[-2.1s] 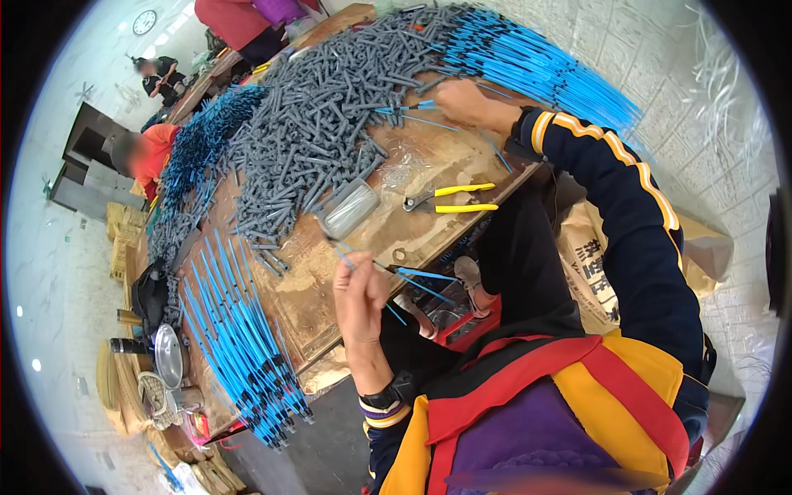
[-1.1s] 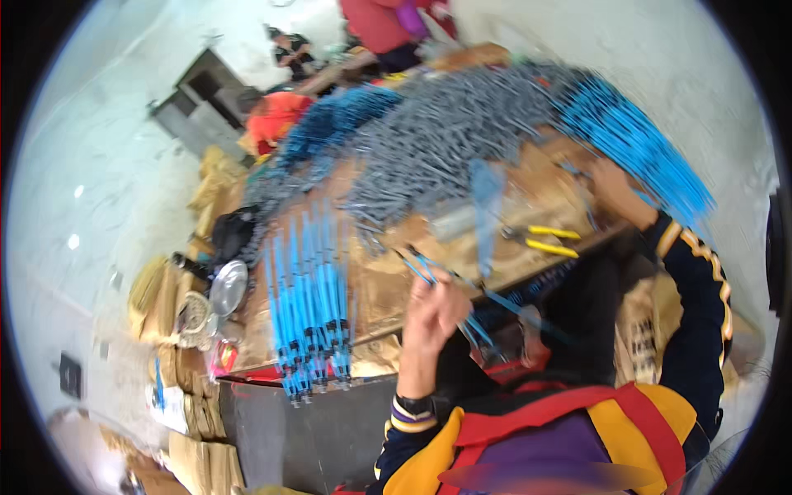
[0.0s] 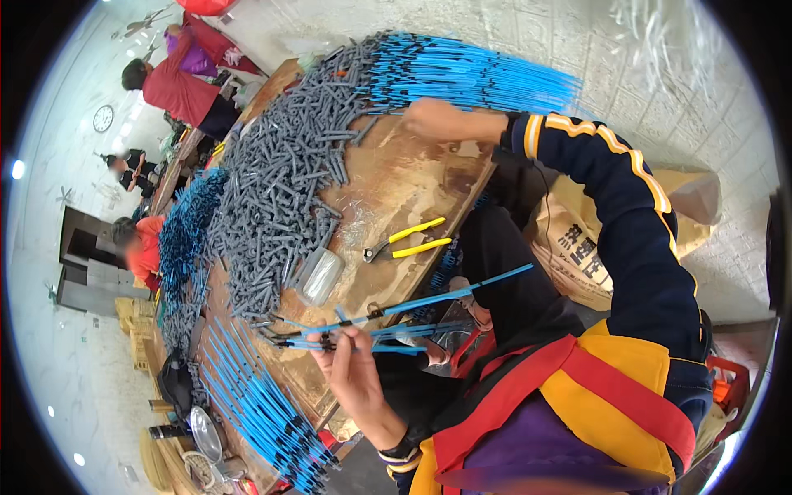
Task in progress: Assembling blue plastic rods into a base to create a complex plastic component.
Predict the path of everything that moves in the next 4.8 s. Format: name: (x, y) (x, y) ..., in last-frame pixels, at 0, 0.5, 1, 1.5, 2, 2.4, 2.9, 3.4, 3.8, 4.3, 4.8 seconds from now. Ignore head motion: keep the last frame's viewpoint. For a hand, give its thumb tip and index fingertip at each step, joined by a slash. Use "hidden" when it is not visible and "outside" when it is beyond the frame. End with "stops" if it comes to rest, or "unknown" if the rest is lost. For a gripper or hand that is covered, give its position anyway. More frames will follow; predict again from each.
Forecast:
bundle of blue rods with black joints: (371, 329) (354, 397) (334, 352) (356, 380) (356, 347) (334, 375) (335, 399) (328, 352) (340, 383) (330, 385) (365, 367)
loose handful of blue rods: hidden (428, 96) (400, 180) (386, 201) stops
left hand: (333, 336)/(321, 326) (342, 427)/(342, 419) (314, 348)/(303, 343) (353, 389)/(358, 377) (321, 329)/(317, 316) (310, 372)/(308, 362) (308, 398)/(295, 390) (304, 336)/(292, 332) (344, 378)/(346, 371) (310, 372)/(299, 371) (373, 359)/(357, 351)
right hand: (414, 131)/(414, 126) (411, 101)/(405, 93) (374, 163)/(378, 144) (409, 240)/(408, 234) (381, 276)/(366, 265) (360, 359)/(349, 346) (384, 145)/(379, 142) (300, 154)/(297, 148) (295, 282)/(279, 283) (349, 325)/(327, 310) (409, 353)/(401, 340)

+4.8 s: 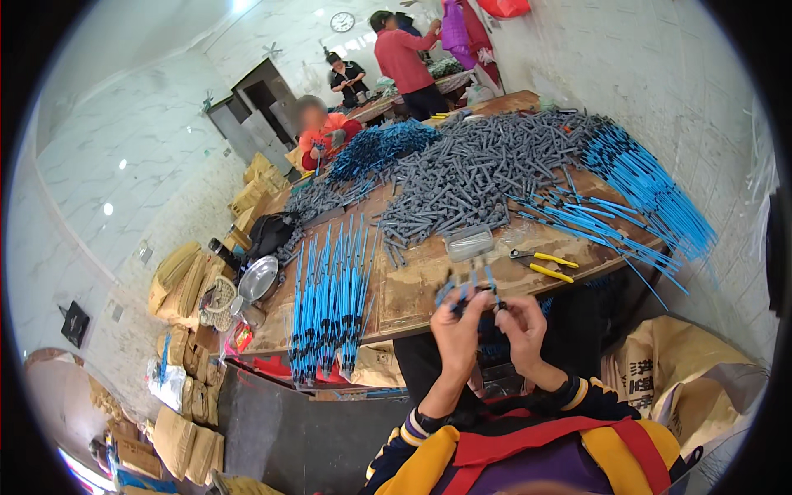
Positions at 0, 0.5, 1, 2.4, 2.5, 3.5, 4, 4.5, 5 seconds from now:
bundle of blue rods with black joints: (468, 299) (446, 314) (464, 287) (442, 289) (440, 290) (467, 302) (475, 342) (465, 302) (477, 328)
left hand: (480, 296)/(474, 284) (442, 305)/(438, 297) (479, 299)/(489, 293) (442, 267)/(447, 258) (436, 261)/(441, 252) (469, 281)/(476, 269) (492, 346)/(499, 331) (478, 304)/(484, 292) (487, 327)/(494, 318)
right hand: (500, 315)/(504, 302) (527, 311)/(521, 315) (552, 193)/(552, 185) (498, 167)/(503, 166) (494, 168)/(498, 167) (530, 288)/(521, 305) (496, 257)/(496, 270) (471, 236)/(471, 235) (497, 294)/(487, 290)

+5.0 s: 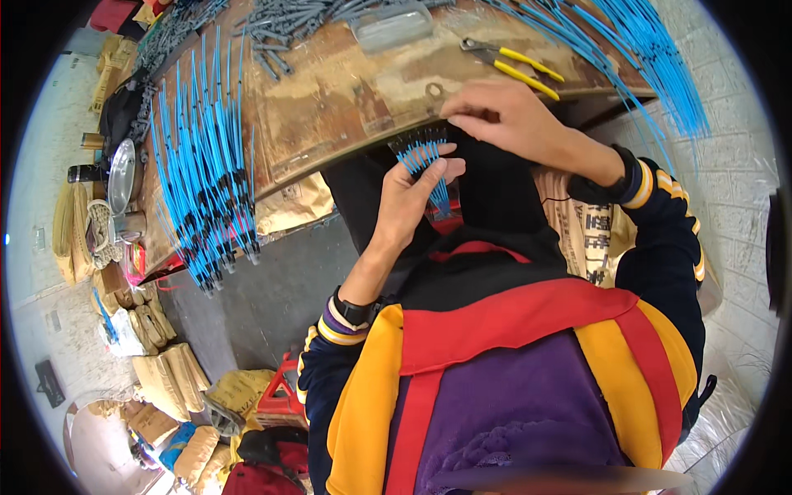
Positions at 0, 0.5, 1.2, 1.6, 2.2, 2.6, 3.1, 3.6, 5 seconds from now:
bundle of blue rods with black joints: (424, 161) (431, 173) (426, 181) (425, 184) (439, 184) (449, 181) (444, 181) (440, 182) (408, 116)
thin metal wire: (443, 124) (442, 148) (425, 155) (418, 161) (434, 162) (438, 160) (431, 162) (423, 159) (409, 115)
left hand: (442, 161)/(449, 145) (450, 175)/(460, 163) (443, 182)/(455, 168) (443, 186)/(457, 173) (457, 187)/(468, 175) (465, 187)/(477, 175) (460, 187)/(475, 177) (457, 187)/(470, 178) (431, 130)/(441, 116)
right hand: (463, 117)/(445, 108) (490, 156)/(453, 142) (478, 163)/(439, 148) (475, 168)/(437, 151) (478, 159)/(452, 150) (478, 162)/(454, 152) (476, 154)/(448, 149) (457, 158)/(429, 146) (432, 43)/(426, 34)

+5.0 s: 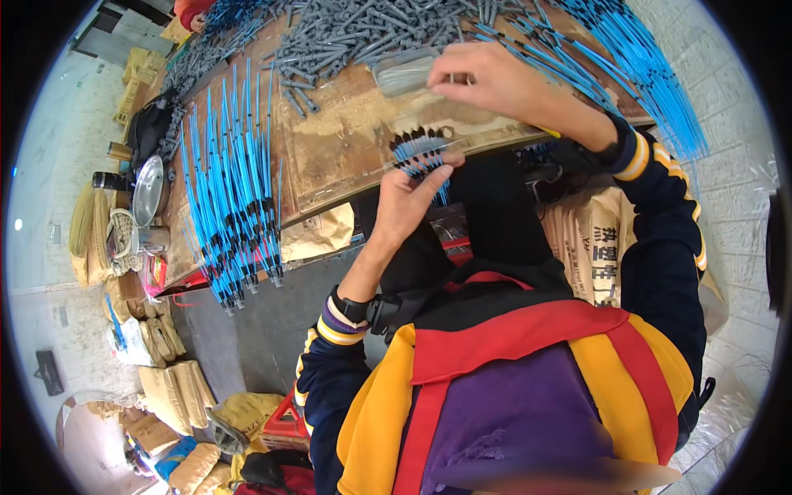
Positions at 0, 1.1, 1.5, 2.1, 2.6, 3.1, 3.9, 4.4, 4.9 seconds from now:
thin metal wire: (423, 153) (411, 163) (409, 162) (408, 162) (407, 162) hidden hidden (410, 155) (403, 154)
thin metal wire: (431, 89) (424, 130) (420, 129) (418, 128) (425, 127) (420, 123) (420, 127) (412, 126) (412, 127)
right hand: (442, 88)/(437, 80) (467, 135)/(431, 119) (467, 140)/(431, 121) (467, 143)/(432, 124) (463, 132)/(440, 121) (462, 130)/(441, 117) (454, 128)/(437, 117) (453, 146)/(427, 120) (454, 135)/(427, 119)

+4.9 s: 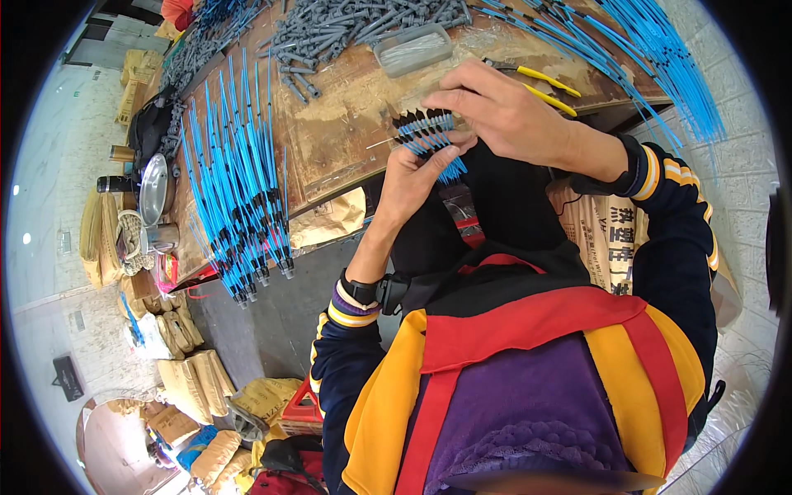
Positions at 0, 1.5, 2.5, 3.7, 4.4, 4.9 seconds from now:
bundle of blue rods with black joints: (428, 137) (433, 135) (438, 125) (434, 242) (416, 131) (410, 141)
thin metal wire: (411, 136) (422, 135) hidden (420, 269) (413, 127) (377, 120)
thin metal wire: (418, 109) (433, 103) hidden (438, 323) (410, 94) (378, 110)
left hand: (453, 149)/(465, 137) (458, 148)/(470, 135) (469, 124)/(477, 103) (429, 251)/(436, 242) (439, 148)/(447, 133) (407, 166)/(384, 140)
right hand: (464, 115)/(434, 100) (499, 97)/(481, 83) (466, 58)/(426, 61) (475, 200)/(423, 200) (425, 145)/(410, 128) (394, 141)/(403, 132)

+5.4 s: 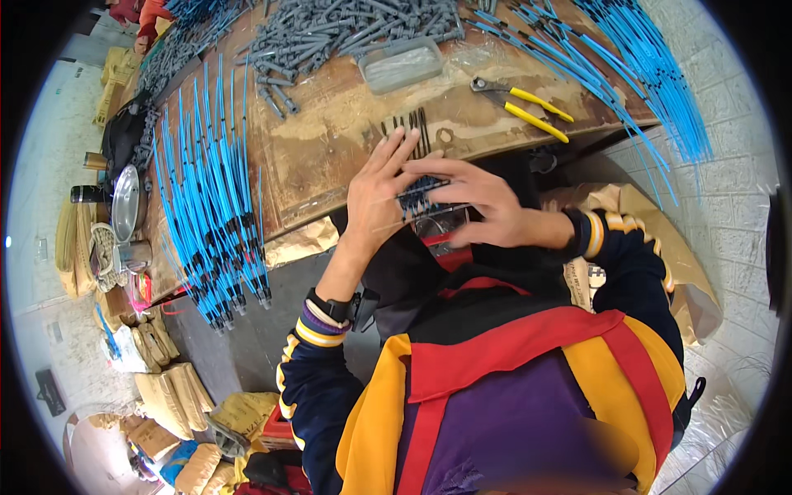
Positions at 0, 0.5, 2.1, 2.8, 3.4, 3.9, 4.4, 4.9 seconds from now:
thin metal wire: (415, 194) (435, 200) (437, 199) (442, 197) (435, 199) (431, 184) stops
thin metal wire: (418, 217) (442, 229) (447, 229) (452, 226) (444, 225) (449, 206) (450, 205) (452, 200)
left hand: (418, 190)/(434, 156) (408, 193)/(438, 151) (410, 194)/(438, 141) (413, 195)/(445, 139) (406, 192)/(439, 146) (432, 195)/(440, 143) stops
right hand: (442, 212)/(424, 187) (409, 61)/(409, 56) (436, 111)/(421, 102) (428, 118)/(405, 110) (423, 125)/(397, 113) (416, 124)/(386, 116) (414, 116)/(391, 109) (437, 106)/(427, 96)

